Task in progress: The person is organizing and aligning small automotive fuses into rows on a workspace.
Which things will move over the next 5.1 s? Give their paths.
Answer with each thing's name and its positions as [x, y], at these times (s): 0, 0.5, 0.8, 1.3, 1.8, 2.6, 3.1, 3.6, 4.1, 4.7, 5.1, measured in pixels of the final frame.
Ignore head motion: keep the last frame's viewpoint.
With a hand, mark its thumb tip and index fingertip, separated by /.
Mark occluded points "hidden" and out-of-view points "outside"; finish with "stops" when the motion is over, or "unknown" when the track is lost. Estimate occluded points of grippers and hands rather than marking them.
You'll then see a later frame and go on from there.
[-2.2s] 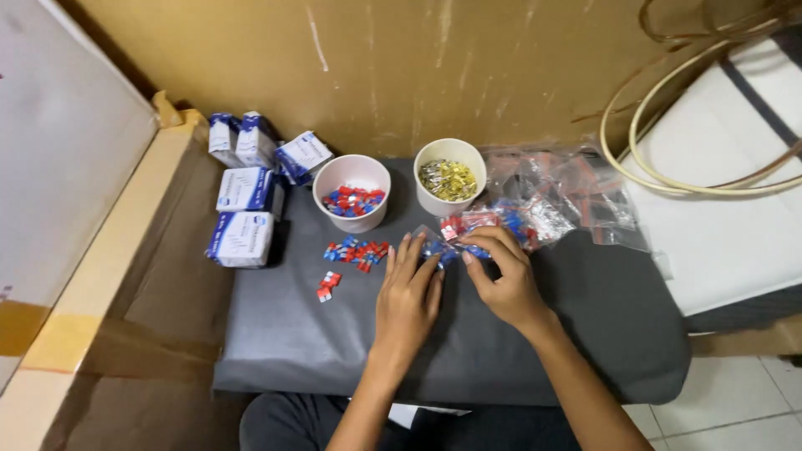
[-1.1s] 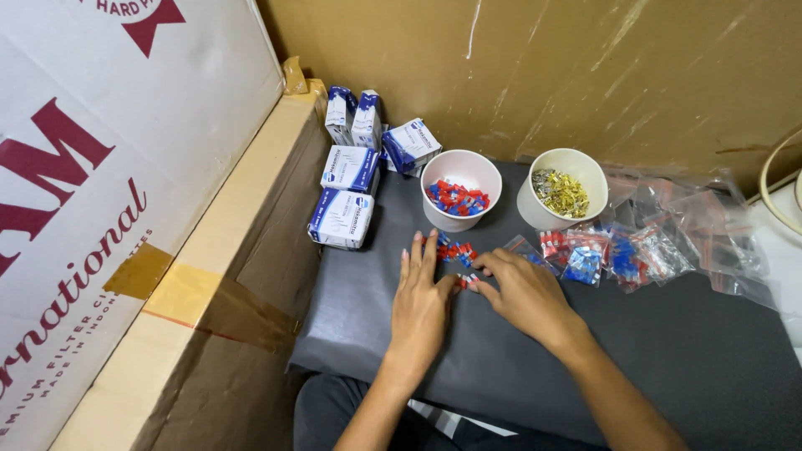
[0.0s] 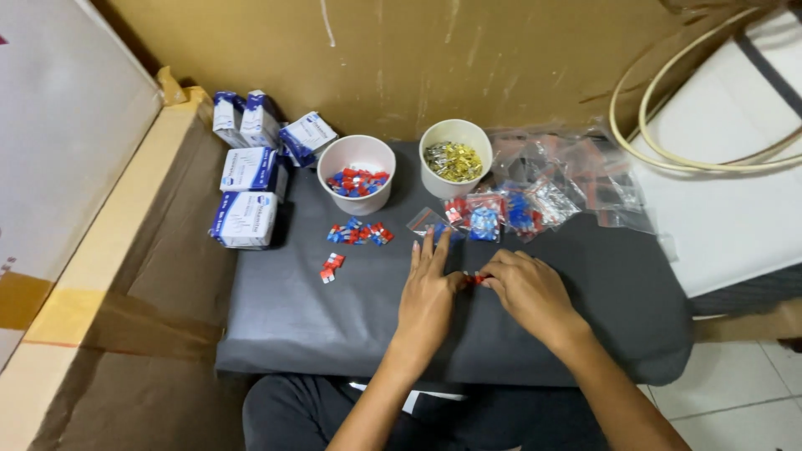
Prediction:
small group of red blade fuses: [474, 278] [541, 283] [550, 283] [546, 284] stops
small group of red blade fuses: [332, 267] [332, 267] [332, 267] [332, 267] [337, 259] [351, 262] [363, 266] [375, 270] [441, 274] [523, 282] [525, 283]
left hand: [468, 286]/[467, 276] [529, 289]/[532, 283] [535, 286]/[538, 278] [453, 280]/[450, 258] [339, 277]/[335, 262] [353, 268]/[354, 265] [347, 269]/[355, 259] [372, 277]/[373, 271] [435, 283]/[436, 275] [515, 287]/[516, 279] [495, 279]/[495, 265]
right hand: [489, 282]/[486, 279] [547, 288]/[542, 285] [554, 289]/[549, 282] [486, 278]/[484, 253] [367, 271]/[360, 255] [374, 269]/[373, 259] [386, 264]/[381, 261] [393, 272]/[392, 269] [453, 278]/[450, 274] [530, 286]/[527, 280] [525, 277]/[520, 269]

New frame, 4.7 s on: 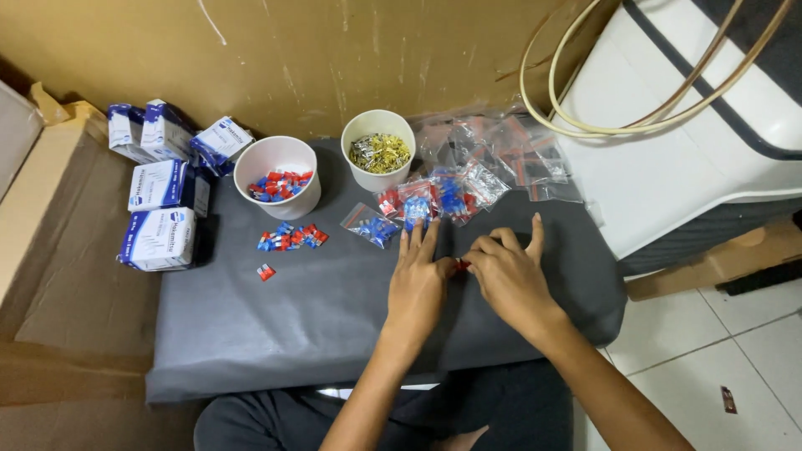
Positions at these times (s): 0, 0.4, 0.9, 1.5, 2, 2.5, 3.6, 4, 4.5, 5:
small group of red blade fuses: hidden hidden hidden [267, 271] [279, 270] [308, 272] [463, 266] stops
left hand: [457, 270]/[457, 262] [435, 265]/[434, 251] [318, 272]/[311, 259] [283, 276]/[273, 263] [281, 278]/[279, 269] [310, 281]/[309, 271] [462, 270]/[458, 258] [429, 272]/[424, 254] [315, 256]/[305, 242] [307, 244]/[299, 232]
right hand: [471, 267]/[468, 262] [465, 259]/[459, 252] [341, 250]/[328, 239] [300, 255]/[298, 254] [306, 266]/[300, 263] [330, 269]/[327, 268] [475, 269]/[472, 265] [448, 262]/[444, 250] [336, 252]/[333, 240] [326, 236]/[324, 230]

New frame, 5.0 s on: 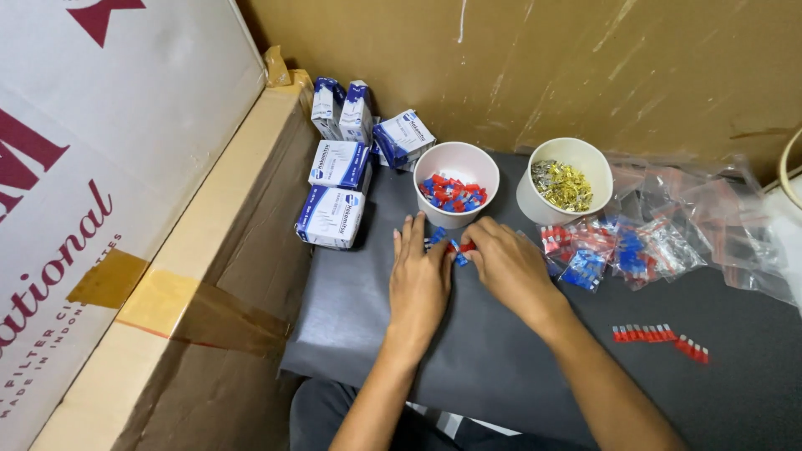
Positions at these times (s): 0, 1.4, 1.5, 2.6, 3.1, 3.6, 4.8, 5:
small group of red blade fuses: [464, 248] [465, 297] [469, 300] [611, 334] stops
small group of red blade fuses: hidden hidden hidden hidden hidden [435, 254] [456, 294] [464, 301]
left hand: [451, 257]/[445, 242] [457, 304]/[461, 297] [463, 306]/[466, 299] [595, 334]/[599, 322] [457, 284]/[452, 274] [427, 273]/[422, 253] [448, 302]/[446, 294] [454, 310]/[457, 301]
right hand: [471, 254]/[469, 246] [475, 301]/[476, 300] [480, 302]/[479, 301] [622, 334]/[612, 322] [486, 288]/[478, 274] [440, 266]/[437, 251] [478, 304]/[470, 300] [477, 309]/[477, 305]

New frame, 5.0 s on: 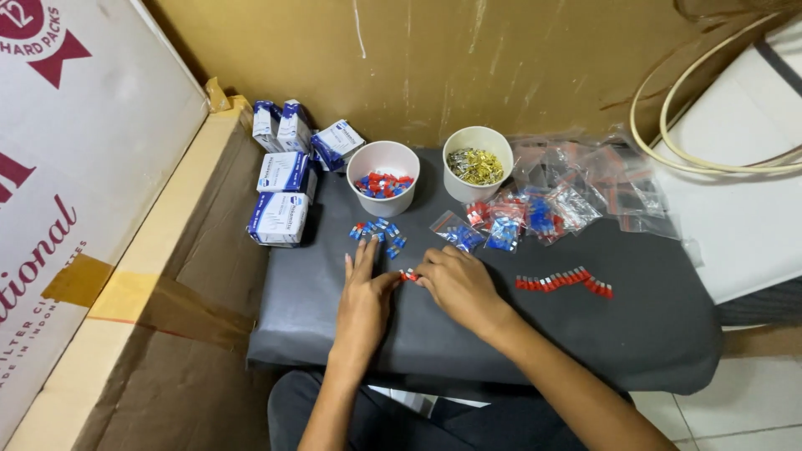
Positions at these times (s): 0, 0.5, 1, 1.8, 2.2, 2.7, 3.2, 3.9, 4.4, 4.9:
small group of red blade fuses: [599, 288] [605, 290] [561, 282] [547, 274] [546, 277] hidden hidden hidden hidden hidden
small group of red blade fuses: [576, 276] [561, 280] [546, 285] [546, 292] [548, 288] hidden hidden hidden hidden hidden
small group of red blade fuses: [554, 281] [546, 290] [538, 300] [537, 304] [539, 297] hidden hidden hidden hidden hidden
small group of red blade fuses: [409, 276] [478, 276] [515, 268] [519, 269] [533, 272] hidden hidden hidden hidden hidden
small clear zip bag: hidden hidden hidden hidden hidden hidden [570, 209] [576, 203] [551, 227] [526, 231]
left hand: [399, 283]/[401, 276] [468, 288]/[471, 279] [508, 284]/[510, 276] [531, 317]/[520, 275] [533, 297]/[527, 265] [573, 235]/[574, 219] [558, 207]/[559, 192] [559, 205]/[559, 182] [547, 225]/[552, 222] [519, 230]/[529, 218]
right hand: [422, 282]/[422, 279] [533, 294]/[529, 276] [568, 292]/[559, 270] [558, 313]/[552, 278] [560, 294]/[545, 270] [597, 242]/[592, 222] [579, 222]/[576, 205] [593, 214]/[590, 207] [559, 245]/[566, 227] [548, 244]/[551, 233]

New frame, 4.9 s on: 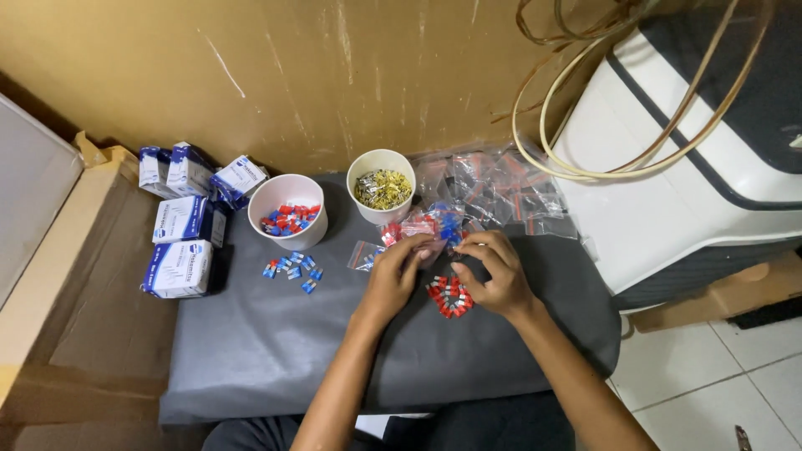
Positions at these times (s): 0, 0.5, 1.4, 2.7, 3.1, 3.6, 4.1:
small clear zip bag: [434, 251] [439, 267] [444, 266] [446, 269] [446, 266] [425, 255] [424, 253]
left hand: [427, 250]/[436, 237] [437, 269]/[440, 265] [437, 271]/[447, 264] [449, 280]/[449, 258] [448, 282]/[446, 256] [428, 267]/[426, 244] [429, 269]/[430, 246]
right hand: [455, 261]/[457, 251] [448, 265]/[449, 263] [450, 267]/[451, 267] [455, 296]/[450, 281] [449, 309]/[441, 268] [465, 277]/[462, 267] [458, 302]/[457, 292]

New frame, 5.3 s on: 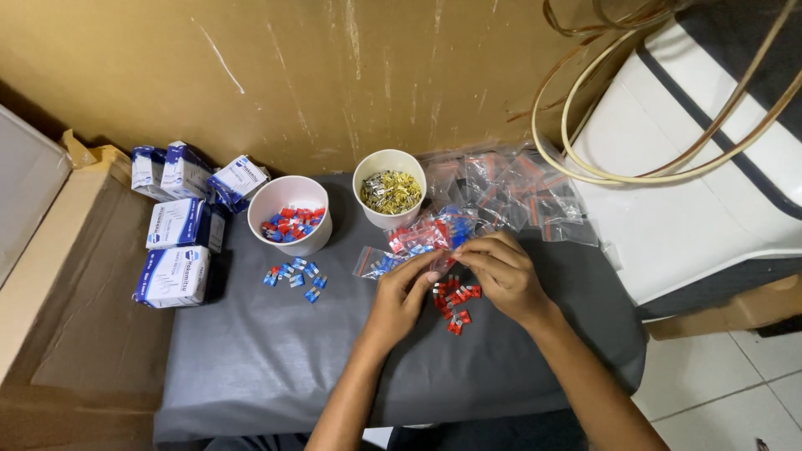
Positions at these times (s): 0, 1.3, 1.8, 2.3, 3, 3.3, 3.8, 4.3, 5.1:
small clear zip bag: [440, 262] [421, 258] [425, 261] [439, 270] [440, 274] [439, 273] [441, 272] [440, 264] [432, 260]
left hand: [437, 272]/[444, 251] [417, 265]/[417, 245] [430, 267]/[428, 252] [444, 276]/[443, 263] [449, 280]/[450, 263] [450, 279]/[451, 261] [436, 266]/[443, 250] [433, 268]/[440, 247] [423, 261]/[430, 248]
right hand: [460, 254]/[453, 257] [448, 285]/[447, 276] [452, 292]/[453, 283] [461, 260]/[462, 263] [459, 259]/[455, 263] [456, 264]/[450, 268] [457, 262]/[453, 265] [456, 259]/[451, 264] [444, 291]/[444, 287]

